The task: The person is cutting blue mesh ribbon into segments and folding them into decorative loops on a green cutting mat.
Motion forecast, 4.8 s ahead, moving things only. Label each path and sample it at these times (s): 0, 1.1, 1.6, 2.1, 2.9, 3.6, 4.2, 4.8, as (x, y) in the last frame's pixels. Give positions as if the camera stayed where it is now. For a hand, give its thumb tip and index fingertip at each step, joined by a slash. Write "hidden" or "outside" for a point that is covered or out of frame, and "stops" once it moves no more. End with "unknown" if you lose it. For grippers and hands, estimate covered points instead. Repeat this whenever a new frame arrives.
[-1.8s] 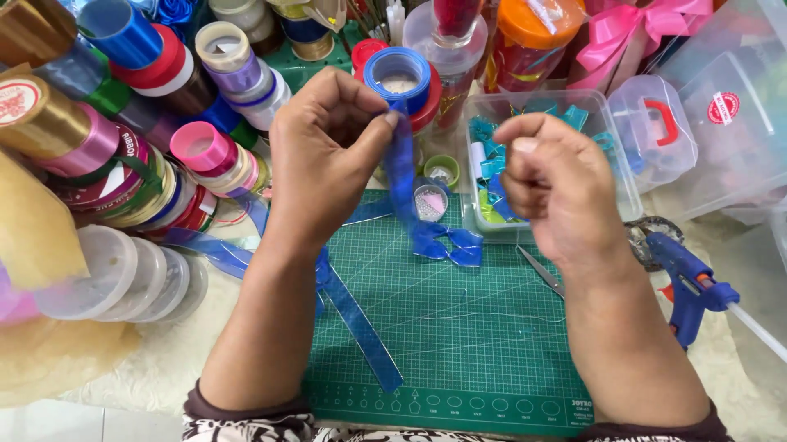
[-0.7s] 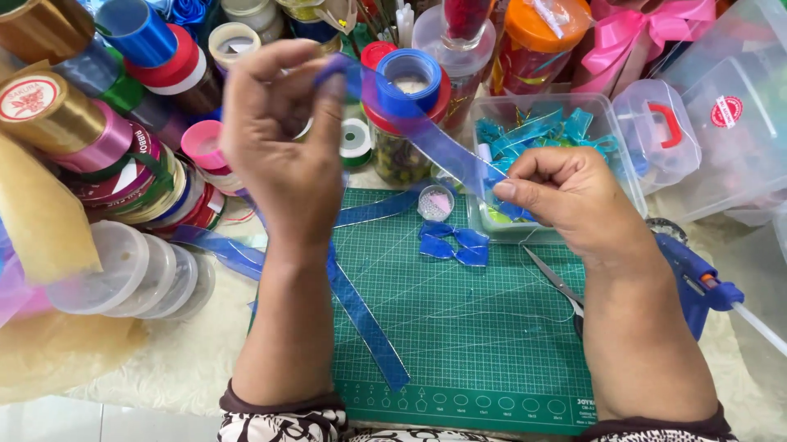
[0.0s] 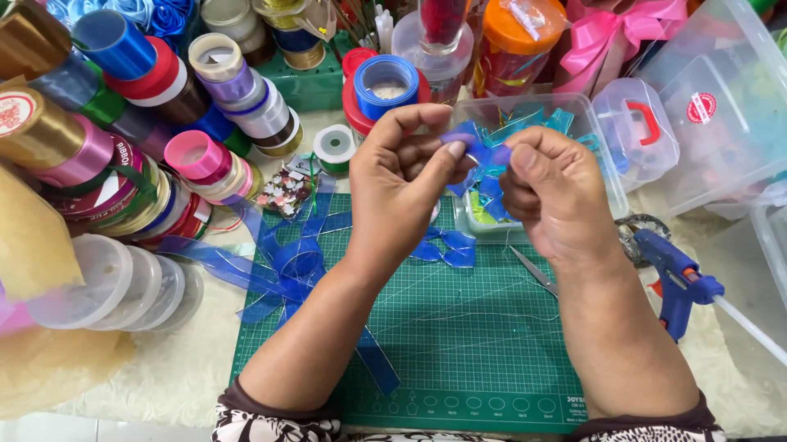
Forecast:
blue mesh ribbon strip: (480, 153) (471, 160) (474, 142) (471, 133) (472, 131) (498, 142) (500, 170) (491, 163)
left hand: (459, 149)/(447, 118) (452, 154)/(467, 157) (470, 178)/(479, 157) (471, 178)/(481, 159) (477, 186)/(494, 162) (501, 172)/(460, 128) (481, 166)/(451, 110) (481, 168)/(458, 110)
right hand: (522, 150)/(513, 155) (502, 171)/(505, 177) (502, 169)/(501, 170) (505, 160)/(505, 165) (505, 155)/(503, 165) (521, 144)/(521, 150) (528, 149)/(524, 150) (514, 149)/(512, 151)

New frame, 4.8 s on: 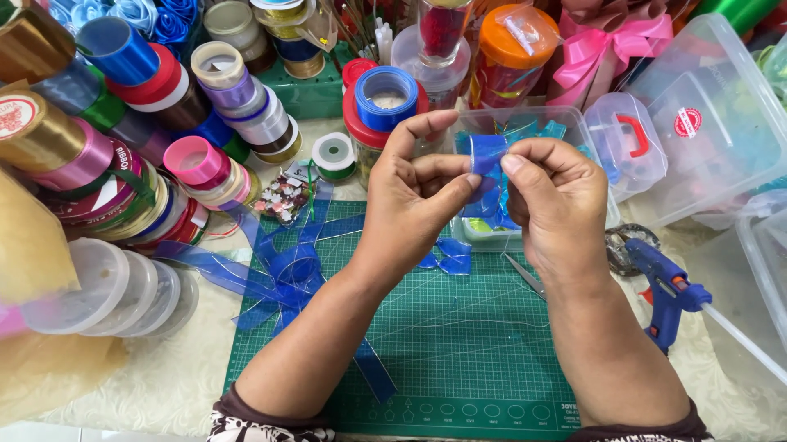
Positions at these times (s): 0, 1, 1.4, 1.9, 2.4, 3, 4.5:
blue mesh ribbon strip: (488, 172) (478, 173) (468, 164) (484, 171) (489, 178) (477, 168) (469, 164)
left hand: (479, 176)/(456, 121) (477, 172)/(446, 115) (471, 166)/(434, 109) (460, 148)/(466, 141) (473, 181)/(462, 127) (457, 169)/(451, 112) (464, 162)/(435, 96)
right hand: (510, 159)/(508, 161) (501, 163)/(499, 163) (500, 165)/(492, 165) (499, 161)/(502, 159) (505, 170)/(508, 165) (488, 165)/(493, 162) (493, 168)/(487, 158)

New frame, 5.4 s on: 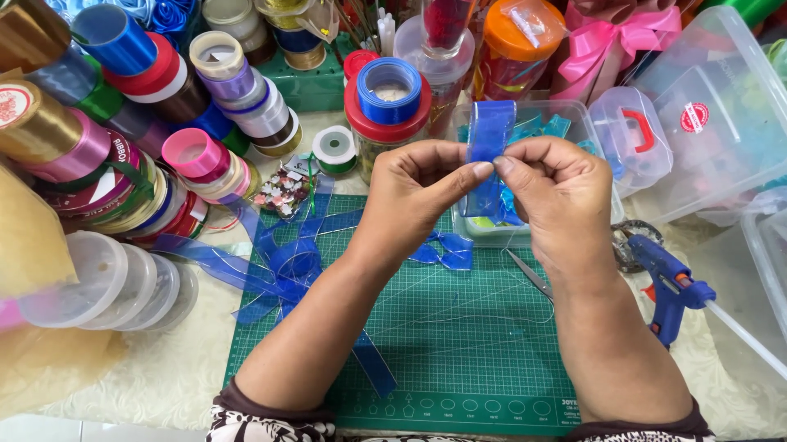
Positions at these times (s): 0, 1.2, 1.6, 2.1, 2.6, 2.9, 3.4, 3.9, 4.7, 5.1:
blue mesh ribbon strip: (487, 153) (472, 152) (477, 153) (478, 153) (485, 151) (488, 153) (476, 168) (471, 182) (485, 172) (481, 176)
left hand: (490, 168)/(483, 151) (471, 160)/(461, 173) (473, 166)/(459, 180) (473, 164)/(463, 179) (472, 169)/(472, 164) (471, 171)/(467, 165) (476, 179)/(463, 196) (473, 193)/(468, 188) (471, 187)/(474, 178) (463, 186)/(468, 180)
right hand: (500, 157)/(504, 156) (483, 189)/(485, 162) (485, 187)/(487, 169) (485, 187)/(487, 172) (485, 184)/(487, 169) (484, 185)/(480, 164) (486, 196)/(485, 186) (484, 207)/(486, 195) (484, 195)/(487, 181) (486, 198)/(486, 183)

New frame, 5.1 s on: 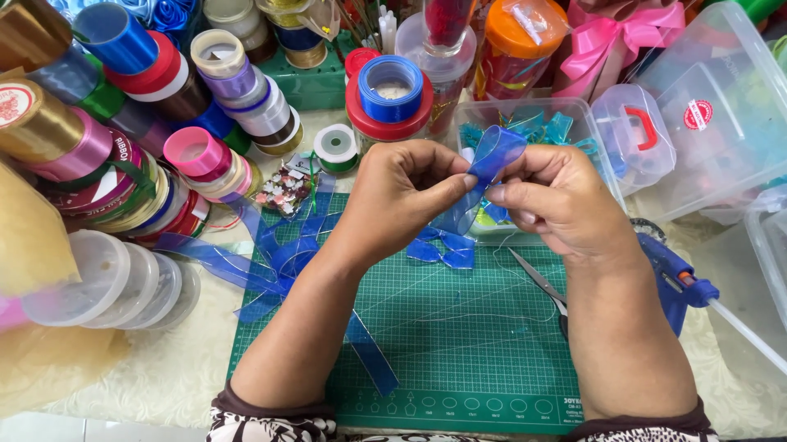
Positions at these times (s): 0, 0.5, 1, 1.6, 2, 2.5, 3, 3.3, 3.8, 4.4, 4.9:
left hand: (465, 184)/(470, 178) (464, 182)/(470, 175) (467, 180)/(475, 173) (462, 177)/(471, 168) (465, 177)/(473, 169) (465, 175)/(474, 168) (467, 175)/(477, 157) (467, 176)/(475, 144) (468, 176)/(476, 139) (464, 171)/(463, 122) (468, 170)/(467, 123)

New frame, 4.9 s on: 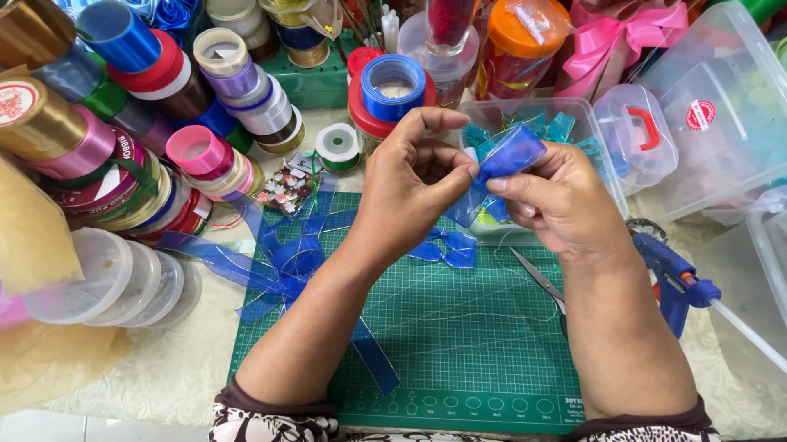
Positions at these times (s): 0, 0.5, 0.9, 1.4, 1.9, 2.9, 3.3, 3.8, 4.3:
left hand: (471, 168)/(471, 121) (471, 168)/(468, 119) (474, 170)/(469, 119) (468, 167)/(462, 116) (472, 165)/(466, 119) (474, 168)/(455, 111) stops

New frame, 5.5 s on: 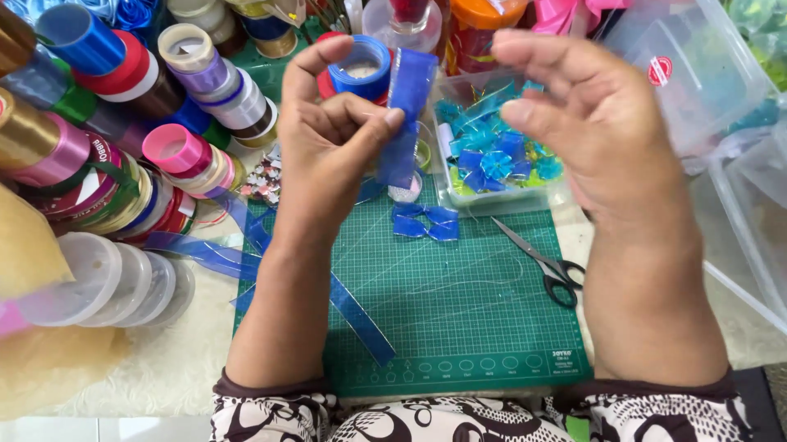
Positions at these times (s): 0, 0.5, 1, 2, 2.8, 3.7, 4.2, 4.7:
blue mesh ribbon strip: (405, 119) (328, 104) (336, 106) (334, 111) (370, 123) (441, 192) (451, 128) (459, 157)
left hand: (398, 112)/(351, 51) (322, 98)/(247, 44) (327, 103)/(256, 39) (323, 102)/(241, 30) (361, 117)/(302, 47) (436, 179)/(428, 80) (449, 127)/(399, 60) (469, 155)/(426, 60)
right hand: (506, 115)/(508, 54) (659, 304)/(672, 298) (633, 282)/(654, 268) (643, 276)/(656, 264) (640, 279)/(651, 266) (467, 174)/(456, 120) (480, 123)/(492, 96) (479, 137)/(476, 139)

